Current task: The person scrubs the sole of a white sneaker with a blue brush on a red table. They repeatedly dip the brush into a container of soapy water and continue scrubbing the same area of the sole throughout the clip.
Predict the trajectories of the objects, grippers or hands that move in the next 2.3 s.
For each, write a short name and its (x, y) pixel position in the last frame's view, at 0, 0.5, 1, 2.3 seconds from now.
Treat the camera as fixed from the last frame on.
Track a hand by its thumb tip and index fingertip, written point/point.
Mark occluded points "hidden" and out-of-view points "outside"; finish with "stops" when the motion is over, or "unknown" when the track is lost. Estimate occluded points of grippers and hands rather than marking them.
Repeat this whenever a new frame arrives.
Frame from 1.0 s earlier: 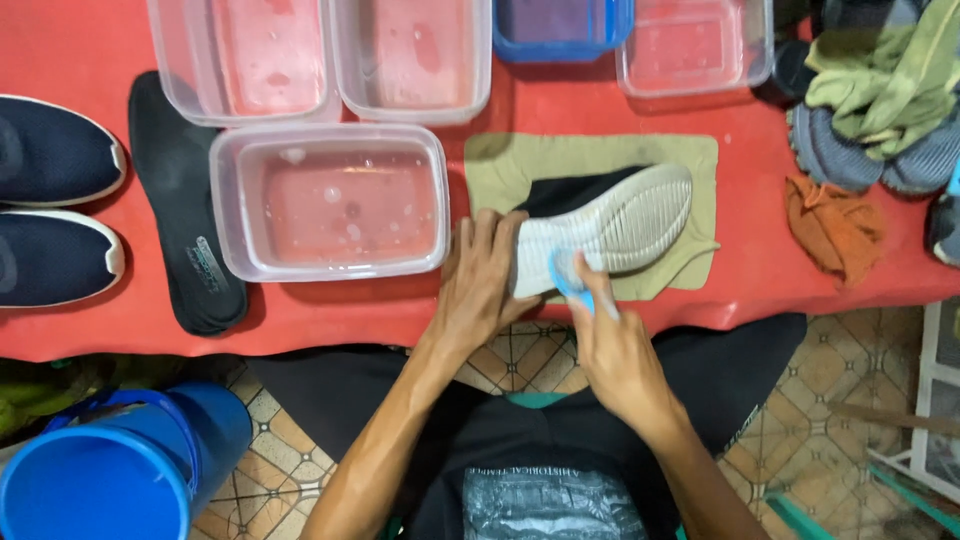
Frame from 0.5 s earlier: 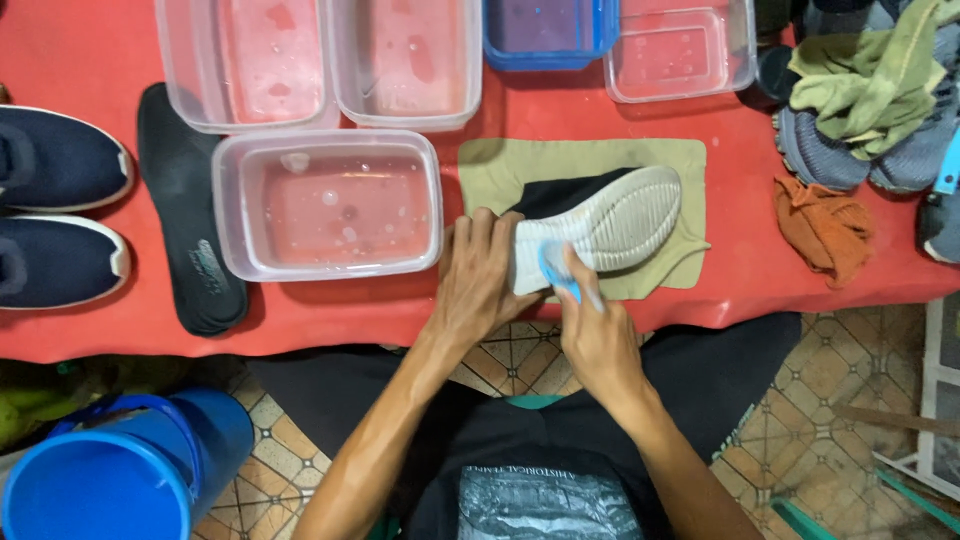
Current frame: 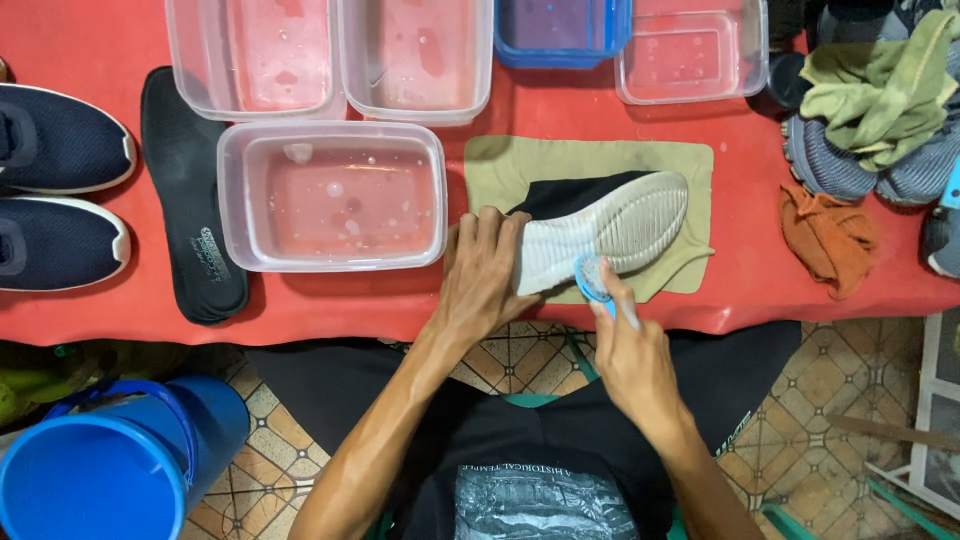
blue scrub brush: (595, 282) (596, 257) (596, 247) (579, 273)
right hand: (598, 309)/(600, 268) (597, 282)/(602, 238) (596, 268)/(599, 230) (579, 297)/(584, 252)

